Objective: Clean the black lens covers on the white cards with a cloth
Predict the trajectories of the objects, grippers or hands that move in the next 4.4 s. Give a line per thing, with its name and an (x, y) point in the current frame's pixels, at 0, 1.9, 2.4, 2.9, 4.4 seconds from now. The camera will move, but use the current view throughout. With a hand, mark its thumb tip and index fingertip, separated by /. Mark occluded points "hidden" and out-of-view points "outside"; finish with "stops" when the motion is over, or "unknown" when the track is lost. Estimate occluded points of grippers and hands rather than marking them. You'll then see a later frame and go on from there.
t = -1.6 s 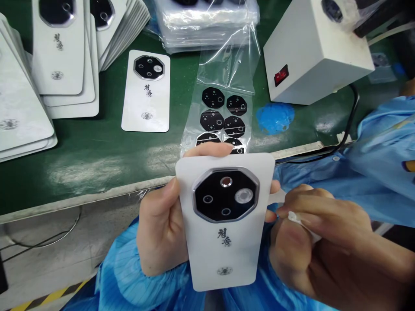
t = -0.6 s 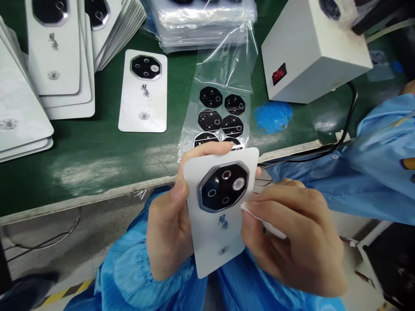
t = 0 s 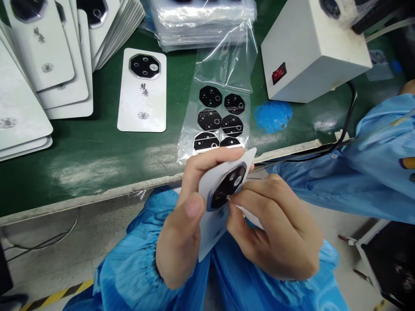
white card with black camera lens: (219, 207) (152, 233) hidden hidden (159, 236)
small white cloth: (250, 216) (251, 235) (221, 231) (187, 226) (260, 247)
left hand: (208, 186)/(236, 154) (125, 176)/(162, 147) (85, 186)/(117, 151) (101, 193)/(146, 151) (138, 177)/(185, 155)
right hand: (235, 197)/(229, 205) (221, 209)/(229, 230) unknown

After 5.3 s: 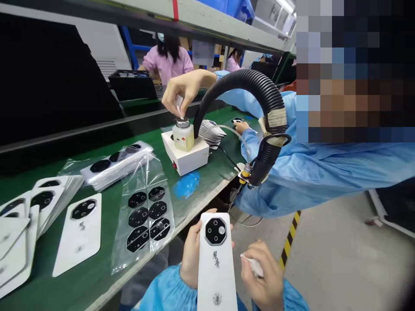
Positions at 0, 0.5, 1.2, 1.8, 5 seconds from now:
white card with black camera lens: (216, 263) (205, 271) (205, 273) (237, 232) outside
small white cloth: (254, 266) (233, 270) (233, 287) (262, 269) outside
left hand: (206, 219)/(211, 210) (198, 231)/(200, 218) (198, 231)/(203, 217) (233, 192)/(245, 189) outside/(70, 273)
right hand: (247, 255)/(245, 261) (228, 264)/(225, 269) (225, 277)/(224, 285) (253, 260)/(251, 260) outside

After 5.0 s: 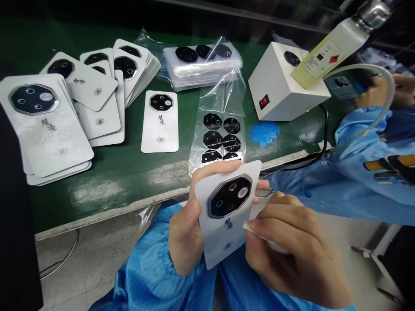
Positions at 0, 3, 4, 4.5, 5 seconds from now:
white card with black camera lens: (227, 216) (217, 220) (195, 216) (189, 216) (190, 218)
small white cloth: (271, 242) (276, 225) (266, 149) stops
left hand: (197, 192)/(235, 166) (184, 169)/(214, 149) (169, 169)/(189, 151) (164, 172)/(184, 153) (164, 171)/(185, 142)
right hand: (247, 222)/(245, 224) (253, 211)/(256, 213) (233, 170)/(236, 155) (233, 170)/(237, 154) (235, 170)/(236, 150)

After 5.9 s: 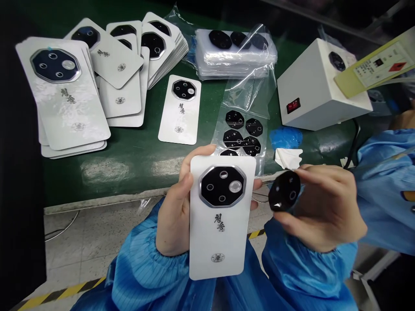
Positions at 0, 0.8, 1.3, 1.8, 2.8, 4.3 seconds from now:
white card with black camera lens: (220, 219) (233, 223) (234, 223) (233, 224) (234, 225) (236, 227)
left hand: (197, 167)/(215, 148) (226, 197)/(236, 160) (230, 199)/(239, 160) (231, 199)/(238, 160) (231, 199)/(239, 162) (234, 198)/(243, 167)

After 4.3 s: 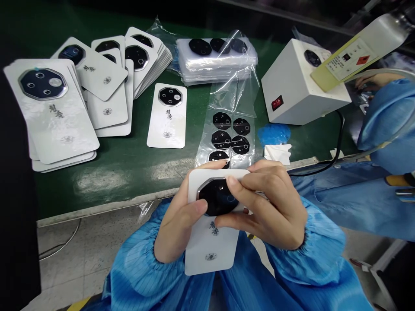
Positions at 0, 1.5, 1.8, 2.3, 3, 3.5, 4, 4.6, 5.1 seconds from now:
white card with black camera lens: (215, 222) (220, 227) (220, 226) (219, 227) (219, 230) (218, 231) (217, 224) (226, 224) (226, 223)
black octagonal lens cover: (219, 196) (223, 196) (222, 195) (221, 195) (222, 201) (221, 199) (222, 201) (229, 191) (226, 182)
left hand: (213, 195)/(221, 165) (216, 213)/(215, 174) (215, 209)/(217, 175) (218, 210)/(219, 177) (218, 216)/(221, 172) (218, 216)/(217, 172) (217, 209)/(219, 175) (221, 205)/(223, 221) (218, 198)/(224, 202)
right hand: (218, 218)/(226, 185) (222, 222)/(228, 181) (223, 219)/(227, 182) (222, 226)/(229, 178) (229, 233)/(230, 184) (225, 229)/(228, 182) (246, 203)/(245, 169) (241, 180)/(245, 187) (238, 190)/(245, 201)

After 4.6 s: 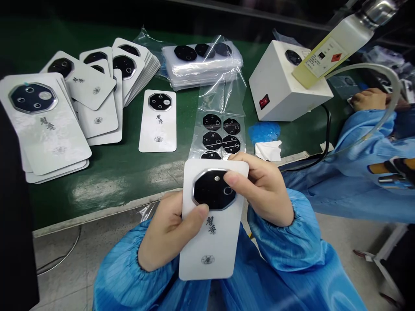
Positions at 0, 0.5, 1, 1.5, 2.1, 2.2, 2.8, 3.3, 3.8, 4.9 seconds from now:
white card with black camera lens: (211, 220) (213, 219) (210, 215) (205, 236) (99, 98) (91, 97) stops
small white cloth: (268, 150) (268, 150) (268, 150) (268, 150) (268, 150) (268, 150) (297, 151) (282, 152) (280, 149) (411, 1)
black octagonal lens cover: (214, 189) (212, 180) (210, 178) (210, 205) (83, 64) (77, 68) (80, 75) stops
white card with black camera lens: (159, 120) (159, 120) (159, 120) (159, 120) (159, 120) (159, 120) (164, 111) (160, 110) (158, 112) (207, 122)
left hand: (209, 203)/(212, 219) (205, 196)/(212, 200) (204, 195)/(206, 202) (201, 193)/(205, 212) (72, 58)/(57, 48) (66, 61)/(46, 46) (178, 119)/(166, 104) (177, 120)/(162, 95) (157, 95)/(139, 69) (205, 104)/(198, 91)
right hand: (224, 177)/(230, 184) (223, 187)/(231, 197) (210, 198)/(219, 201) (218, 189)/(229, 203) (247, 182)/(239, 191) (252, 181)/(245, 191) (273, 153)/(271, 149) (260, 153)/(263, 147) (263, 146)/(261, 147) outside/(401, 4)

